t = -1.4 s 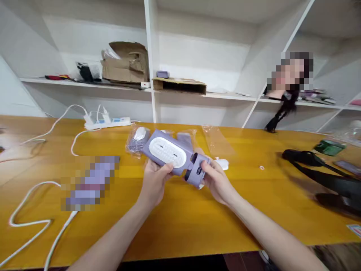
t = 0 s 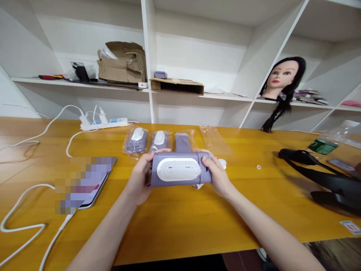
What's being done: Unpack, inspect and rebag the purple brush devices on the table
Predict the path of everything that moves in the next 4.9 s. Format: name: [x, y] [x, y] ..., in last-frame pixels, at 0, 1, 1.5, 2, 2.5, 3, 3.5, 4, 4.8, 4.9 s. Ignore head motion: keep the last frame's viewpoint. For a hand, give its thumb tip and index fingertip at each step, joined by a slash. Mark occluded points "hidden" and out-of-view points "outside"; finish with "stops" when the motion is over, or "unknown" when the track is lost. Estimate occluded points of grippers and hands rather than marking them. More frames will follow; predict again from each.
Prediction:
purple device with white brush: [176, 169] [179, 177] [175, 172] [175, 172] [176, 174] [172, 170] [171, 156] [173, 156] [176, 161] [178, 162]
purple end cap insert: [205, 167] [206, 175] [201, 168] [203, 165] [205, 168] [201, 165] [188, 177] [188, 180] [182, 190] [180, 193]
left hand: [157, 149]/[168, 150] [159, 154]/[168, 161] [155, 150]/[164, 155] [151, 153]/[162, 154] [155, 160]/[165, 158] [123, 145]/[158, 144] [166, 161]/[170, 150] [168, 163]/[169, 150] [181, 178]/[177, 163] [182, 178]/[179, 160]
right hand: [201, 156]/[196, 154] [208, 161]/[199, 160] [197, 176]/[191, 165] [197, 178]/[194, 167] [200, 181]/[196, 170] [196, 177]/[194, 165] [186, 178]/[184, 173] [185, 184]/[183, 175] [184, 192]/[180, 182] [183, 195]/[180, 187]

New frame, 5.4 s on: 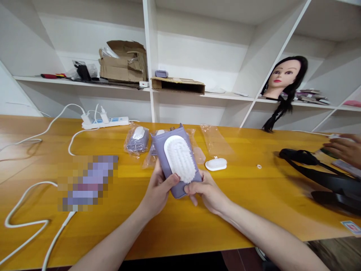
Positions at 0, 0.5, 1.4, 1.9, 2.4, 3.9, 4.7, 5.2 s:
purple device with white brush: [177, 159] [184, 149] [178, 159] [184, 163] [185, 164] [178, 154] [190, 169] [190, 191]
purple end cap insert: [184, 189] [196, 172] [177, 191] [178, 197] [176, 198] [166, 174] hidden hidden
small white lint roller: [200, 181] [200, 181] [200, 181] [200, 181] [200, 181] [200, 181] [204, 181] [222, 174]
left hand: [180, 172]/[174, 153] [181, 168]/[172, 147] [164, 167]/[180, 165] [167, 171]/[186, 176] [182, 176]/[186, 171] [186, 176]/[177, 165] [186, 195]/[186, 163] [179, 211]/[186, 177]
right hand: [185, 189]/[187, 185] [187, 175]/[192, 170] [181, 191]/[189, 153] [181, 203]/[182, 171] [193, 194]/[191, 155] [206, 160]/[202, 148] [212, 186]/[206, 181] [231, 180]/[222, 178]

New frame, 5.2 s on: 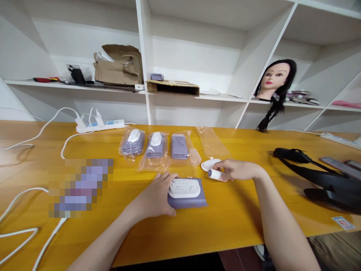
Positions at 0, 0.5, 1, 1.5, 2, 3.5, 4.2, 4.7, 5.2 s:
purple device with white brush: [185, 193] [188, 192] [182, 198] [179, 178] [178, 177] [177, 182] [178, 182] [176, 180] [180, 199]
purple end cap insert: hidden [159, 185] [148, 196] hidden hidden [149, 172] [141, 184] [153, 217] [140, 198]
small white lint roller: [216, 175] [215, 183] [205, 184] [198, 167] [195, 168] [193, 177] [189, 176] [186, 169] [192, 196]
left hand: [173, 213]/[181, 178] [187, 206]/[196, 174] [187, 214]/[194, 176] [181, 191]/[178, 160] [181, 188]/[178, 159] [182, 191]/[184, 164] [178, 192]/[179, 165] [181, 189]/[176, 161] [182, 214]/[187, 184]
right hand: [225, 180]/[217, 178] [220, 190]/[218, 185] [211, 190]/[209, 186] [198, 169]/[190, 156] [194, 167]/[189, 158] [194, 182]/[193, 151] [216, 165]/[206, 158] [213, 170]/[209, 168] [212, 172]/[211, 169]

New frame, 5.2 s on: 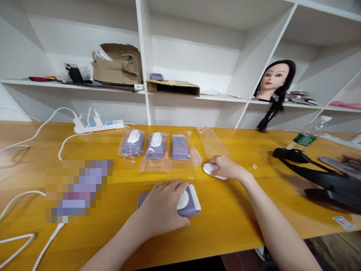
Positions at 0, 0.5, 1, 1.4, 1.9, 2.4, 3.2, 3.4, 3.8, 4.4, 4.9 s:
purple device with white brush: [182, 202] [179, 199] [179, 191] [176, 175] [175, 175] [174, 175] [171, 215] [161, 206] [147, 192] [129, 184] [129, 184]
purple end cap insert: [142, 201] [139, 201] hidden hidden hidden hidden hidden [126, 195] [111, 195] [108, 190] [108, 190]
small white lint roller: [195, 198] [191, 195] [192, 183] [188, 164] [187, 164] [187, 163] [191, 215] [178, 206] [165, 188] [162, 182] [159, 176]
clear plastic cap: [196, 158] [196, 158] [203, 151] [192, 157] [187, 161] [187, 161] [192, 217] [179, 207] [166, 190] [163, 183] [159, 178]
left hand: [184, 217]/[189, 186] [181, 214]/[188, 183] [177, 207]/[180, 171] [180, 189]/[176, 159] [179, 188]/[175, 159] [179, 187]/[173, 158] [163, 223]/[185, 195] [150, 219]/[176, 191] [137, 201]/[157, 179] [169, 178]/[172, 173] [191, 198]/[192, 189]
right hand: [213, 173]/[212, 170] [202, 163]/[203, 158] [205, 156]/[203, 146] [197, 163]/[192, 151] [194, 168]/[189, 152] [195, 169]/[189, 154] [200, 156]/[196, 150] [193, 163]/[192, 155] [199, 165]/[193, 158] [184, 177]/[178, 172] [182, 164]/[179, 152]

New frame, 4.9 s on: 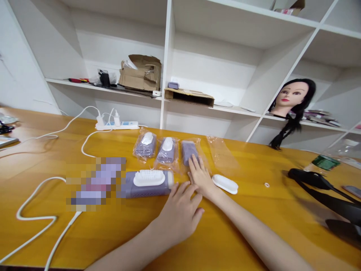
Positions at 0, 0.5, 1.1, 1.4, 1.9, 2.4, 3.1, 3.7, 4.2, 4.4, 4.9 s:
purple device with two slots: [190, 153] [193, 158] [198, 159] [206, 153] [201, 171] [197, 173] [238, 177] [215, 200] [210, 208] [210, 208] [213, 209]
clear plastic bag: [191, 155] [194, 158] [198, 159] [212, 156] [208, 174] [208, 175] [142, 141] [194, 165] [197, 164] stops
left hand: [200, 208]/[201, 199] [201, 209]/[203, 201] [199, 204]/[202, 199] [198, 197]/[201, 193] [168, 157]/[159, 143] [165, 155]/[161, 150] [126, 146]/[115, 141] [192, 177]/[199, 168] [198, 186]/[199, 176] [204, 192]/[205, 179] [217, 230]/[211, 197]
right hand: [191, 172]/[188, 159] [188, 171]/[191, 159] [195, 167]/[196, 154] [213, 158]/[214, 145] [221, 163]/[210, 163] [221, 168]/[211, 167] [250, 160]/[245, 164] [221, 176]/[219, 186] [218, 185]/[217, 191] unknown

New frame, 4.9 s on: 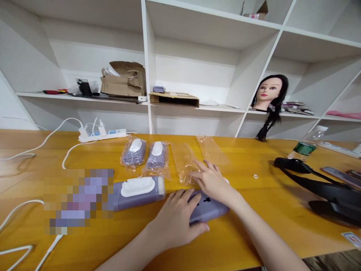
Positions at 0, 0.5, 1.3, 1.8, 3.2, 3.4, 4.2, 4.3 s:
purple device with two slots: [203, 207] [201, 205] [192, 184] [186, 183] [165, 177] [163, 179] [168, 175] [166, 174]
clear plastic bag: [187, 163] [189, 158] [193, 152] stops
left hand: [207, 228]/[201, 195] [206, 229]/[202, 197] [186, 201]/[182, 172] [169, 189]/[187, 170] unknown

